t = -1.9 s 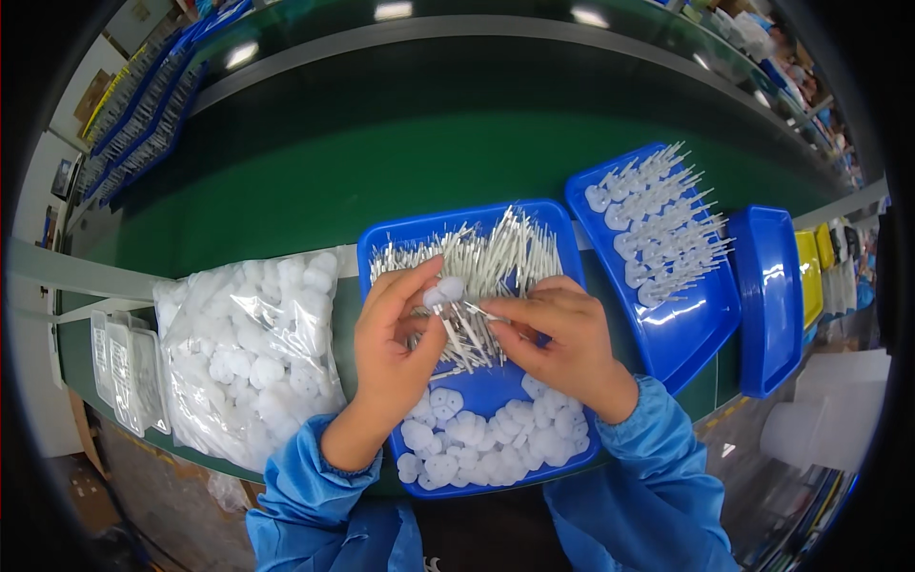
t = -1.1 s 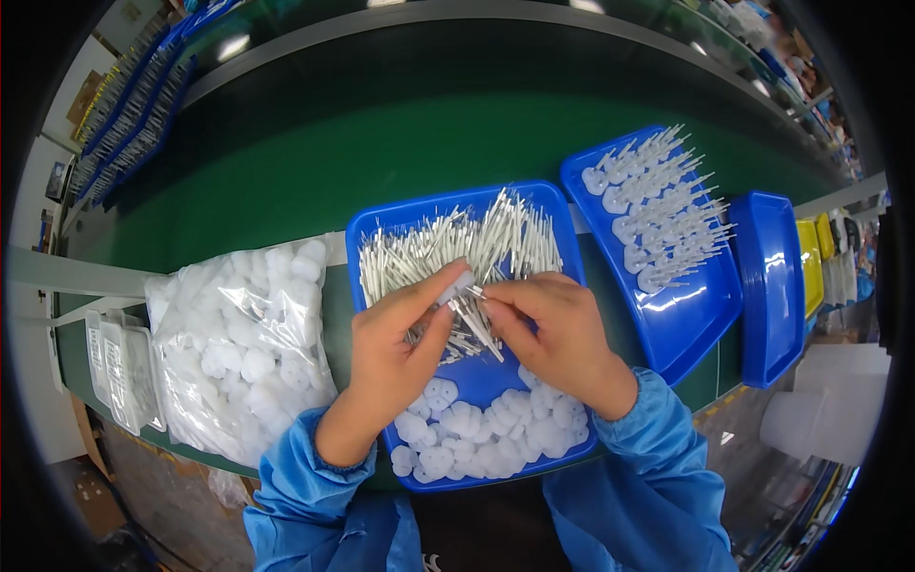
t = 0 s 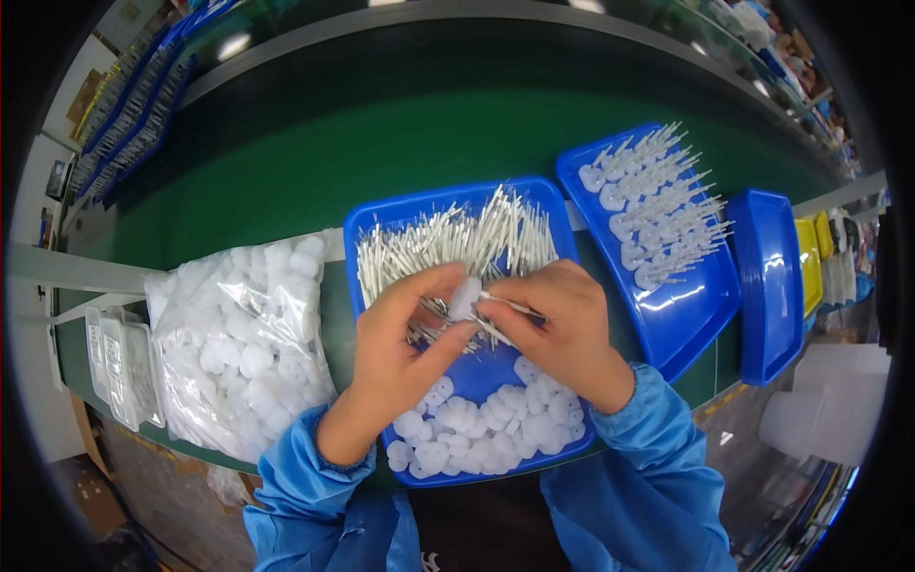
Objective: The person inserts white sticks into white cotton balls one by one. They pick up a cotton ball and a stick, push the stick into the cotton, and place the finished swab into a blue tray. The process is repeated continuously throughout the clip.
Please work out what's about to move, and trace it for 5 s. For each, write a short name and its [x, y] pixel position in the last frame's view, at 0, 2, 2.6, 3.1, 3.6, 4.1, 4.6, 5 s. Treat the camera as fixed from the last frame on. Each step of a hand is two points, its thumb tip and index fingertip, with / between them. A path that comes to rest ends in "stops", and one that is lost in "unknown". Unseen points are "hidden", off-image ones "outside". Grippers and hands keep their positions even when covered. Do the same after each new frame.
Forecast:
white round plastic base: [465, 297] [488, 359] [503, 372] [670, 307] [718, 257] [721, 259] [713, 256] [707, 258]
left hand: [470, 327]/[460, 271] [457, 364]/[491, 333] [469, 370]/[474, 362] [446, 368]/[456, 349] [475, 428]/[501, 396] [600, 297]/[614, 267] [599, 302]/[616, 279] [592, 296]/[609, 277]
right hand: [486, 311]/[492, 295] [517, 376]/[516, 355] [510, 372]/[509, 366] [654, 323]/[661, 323] [695, 273]/[703, 272] [630, 319]/[635, 313] [700, 268]/[715, 276] [700, 272]/[708, 272]

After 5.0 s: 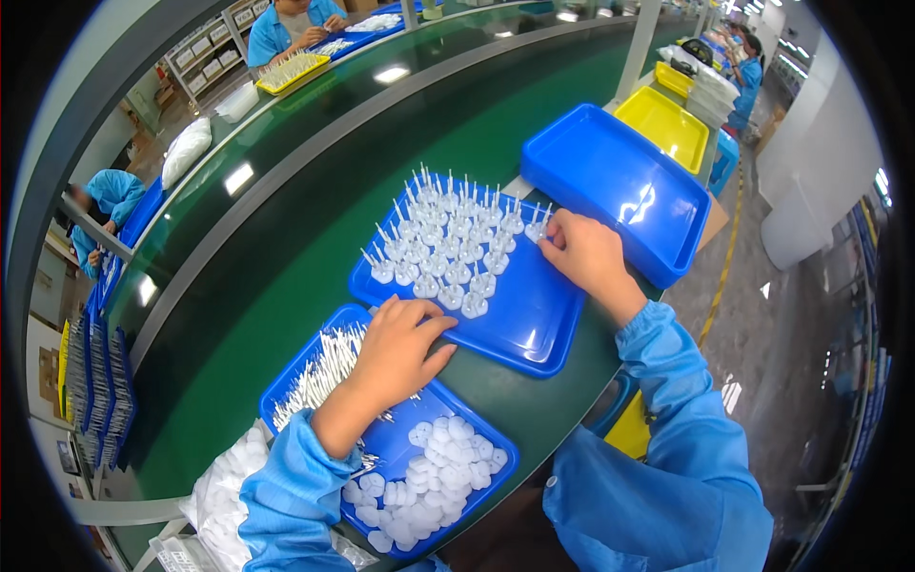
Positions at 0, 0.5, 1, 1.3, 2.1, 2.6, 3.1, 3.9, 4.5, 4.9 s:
white round plastic base: hidden hidden hidden hidden [380, 483] [318, 390] [320, 392] [325, 395] [340, 403] [339, 402]
white stick with metal tip: hidden hidden hidden [385, 423] [379, 407] [357, 390] [356, 387] [359, 392] [357, 393] [346, 397]
left hand: [448, 349]/[452, 324] [399, 372]/[407, 338] [371, 478]/[361, 470] [371, 474]/[371, 466] [379, 494]/[374, 468] [322, 399]/[310, 369] [328, 404]/[309, 378] [333, 405]/[315, 382] [349, 414]/[328, 386] [341, 416]/[323, 389]
right hand: [544, 246]/[554, 237] [547, 302]/[552, 303] [394, 404]/[386, 403] [395, 425]/[385, 421] [379, 416]/[369, 406] [356, 398]/[343, 386] [357, 395]/[345, 383] [359, 399]/[351, 388] [357, 403]/[362, 397] [352, 397]/[354, 393]

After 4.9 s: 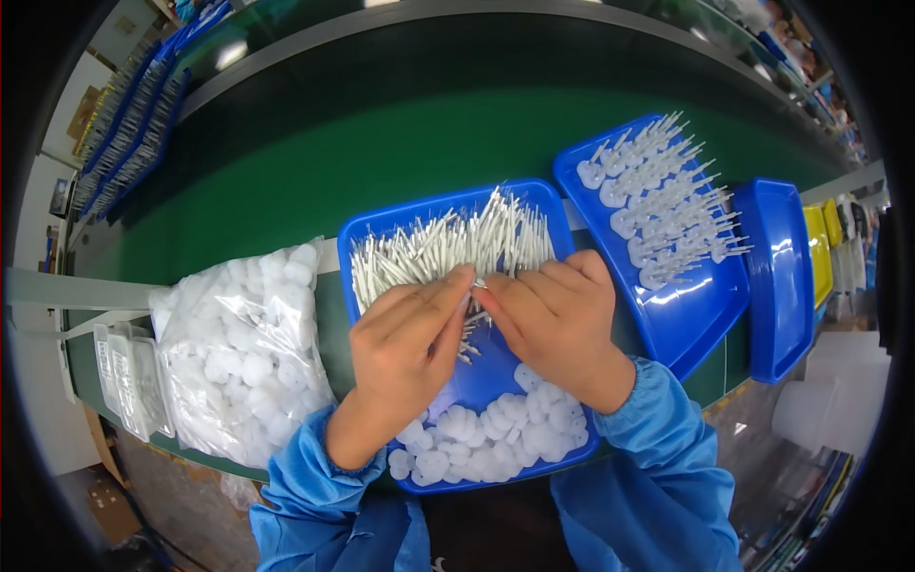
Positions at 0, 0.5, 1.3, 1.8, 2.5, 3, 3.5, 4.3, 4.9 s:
white round plastic base: [470, 287] [471, 298] [467, 298] [487, 314] [490, 321] [427, 284] [432, 286] [446, 282] [449, 288]
white stick with metal tip: [482, 286] [486, 291] hidden hidden hidden [455, 323] [471, 332] [465, 337] [477, 321]
left hand: [454, 303]/[467, 263] [462, 314]/[473, 272] [476, 323]/[465, 271] [482, 327]/[494, 288] [488, 343]/[490, 295] [431, 295]/[430, 247] [442, 298]/[438, 250] [443, 300]/[441, 257] [448, 304]/[450, 265]
right hand: [487, 290]/[498, 288] [484, 302]/[495, 296] [488, 313]/[492, 273] [491, 326]/[499, 283] [512, 296]/[517, 290] [513, 332]/[500, 318] [504, 314]/[499, 295] [493, 311]/[493, 292] [484, 313]/[488, 296]

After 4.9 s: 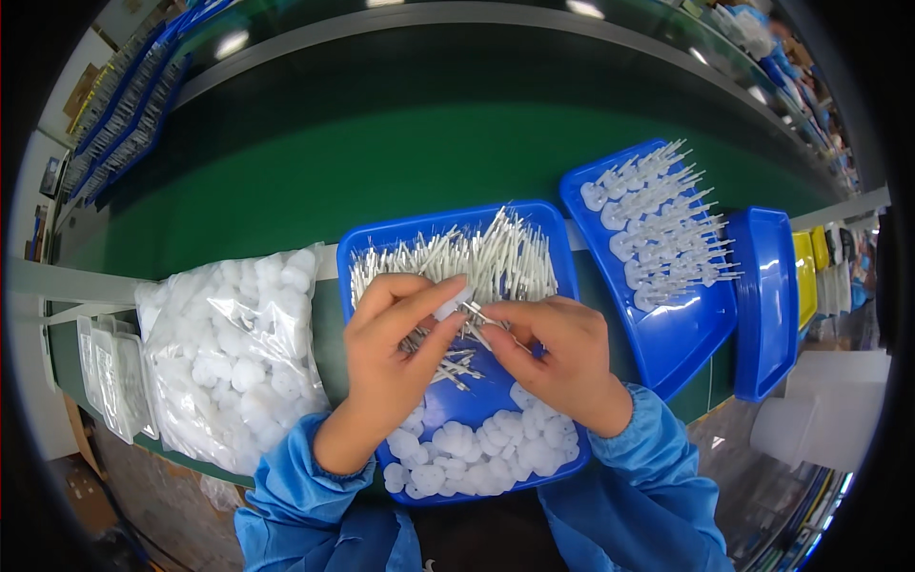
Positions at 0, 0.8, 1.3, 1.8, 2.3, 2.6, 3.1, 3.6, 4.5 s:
white round plastic base: [452, 303] [473, 315] [467, 313] [486, 330] [488, 332] [457, 331] [431, 292] [433, 281] [439, 298]
white stick with metal tip: [479, 337] hidden hidden hidden hidden hidden [426, 339] [417, 324] [440, 346]
white stick with metal tip: [488, 319] [484, 314] [488, 313] hidden hidden hidden hidden hidden [467, 347]
white stick with metal tip: hidden hidden hidden hidden hidden hidden hidden [488, 309] [512, 326]
left hand: [449, 319]/[455, 281] [461, 329]/[471, 296] [469, 337]/[465, 285] [476, 350]/[491, 308] [476, 349]/[493, 313] [456, 343]/[463, 302] [419, 307]/[424, 257] [432, 313]/[420, 245] [444, 321]/[444, 267]
right hand: [486, 331]/[492, 314] [485, 326]/[496, 322] [483, 326]/[487, 312] [481, 344]/[488, 301] [492, 340]/[492, 308] [535, 313]/[536, 308] [494, 299]/[512, 301] [501, 335]/[493, 325] [488, 324]/[491, 305]

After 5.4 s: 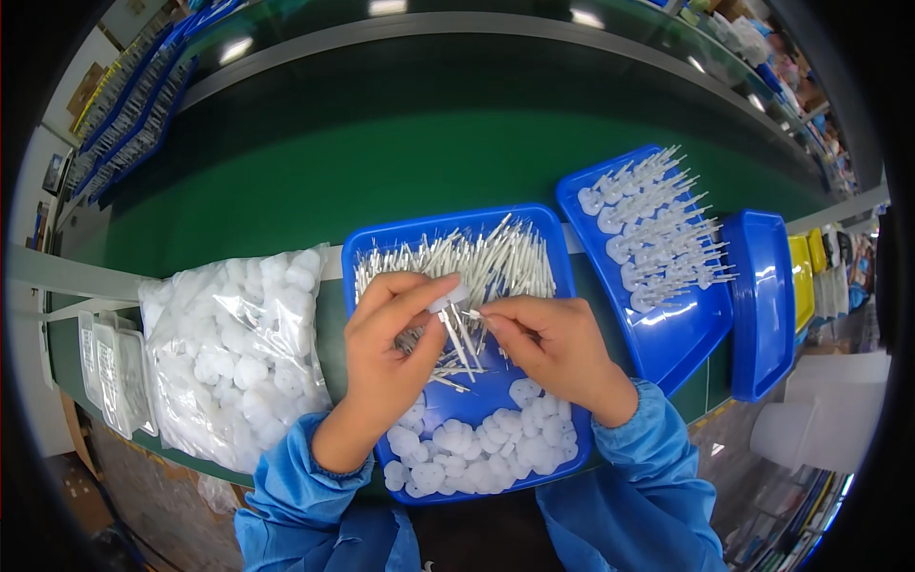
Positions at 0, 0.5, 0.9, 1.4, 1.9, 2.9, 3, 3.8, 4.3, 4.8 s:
white round plastic base: [449, 296] [445, 295] [445, 299] [448, 299] [460, 304] [463, 318] [463, 317] [482, 328] [483, 328] [502, 335]
white stick with metal tip: [457, 345] [458, 343] [467, 340] [463, 343] [473, 349] [491, 358] [491, 357] hidden hidden hidden
white stick with metal tip: [469, 340] [468, 337] [475, 335] [473, 340] [484, 346] [499, 356] [499, 355] hidden hidden hidden
left hand: [432, 319]/[449, 279] [430, 318]/[444, 276] [431, 320]/[447, 279] [432, 321]/[450, 281] [442, 325]/[466, 284] [454, 337]/[468, 296] [455, 338]/[468, 296] [478, 347]/[483, 303] [473, 347]/[489, 298] [468, 374]/[481, 337]
right hand: [487, 324]/[482, 310] [487, 319]/[485, 310] [482, 329]/[482, 316] [487, 331]/[482, 322] [482, 328]/[486, 318] [482, 324]/[490, 318] [483, 324]/[491, 317] [485, 339]/[489, 301] [496, 331]/[500, 309] [517, 344]/[517, 320]

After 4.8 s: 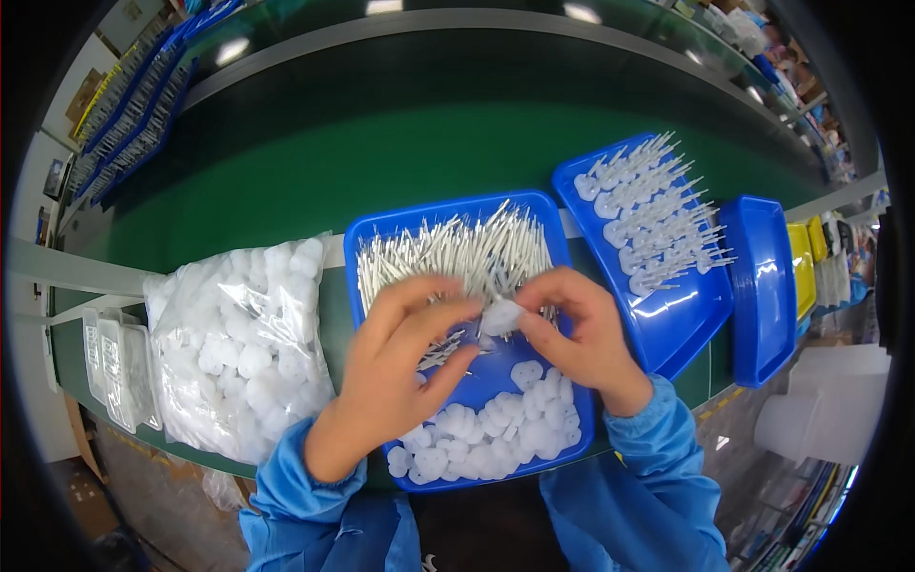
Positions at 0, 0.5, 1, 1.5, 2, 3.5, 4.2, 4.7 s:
white round plastic base: [500, 317] [477, 363] [475, 368] [479, 371] [479, 366] [706, 287] [734, 289] [734, 289]
left hand: [468, 356]/[479, 317] [452, 337]/[459, 319] [453, 367]/[462, 350] [468, 373]/[467, 361] [469, 369]/[462, 360] [426, 371]/[436, 357] [432, 362]/[438, 352] [431, 394]/[440, 372]
right hand: [515, 326]/[516, 302] [506, 372]/[500, 364] [492, 367]/[490, 352] [500, 370]/[495, 364] [511, 381]/[514, 363] [698, 304]/[705, 310] [684, 357]/[692, 348] [482, 403]/[483, 389]

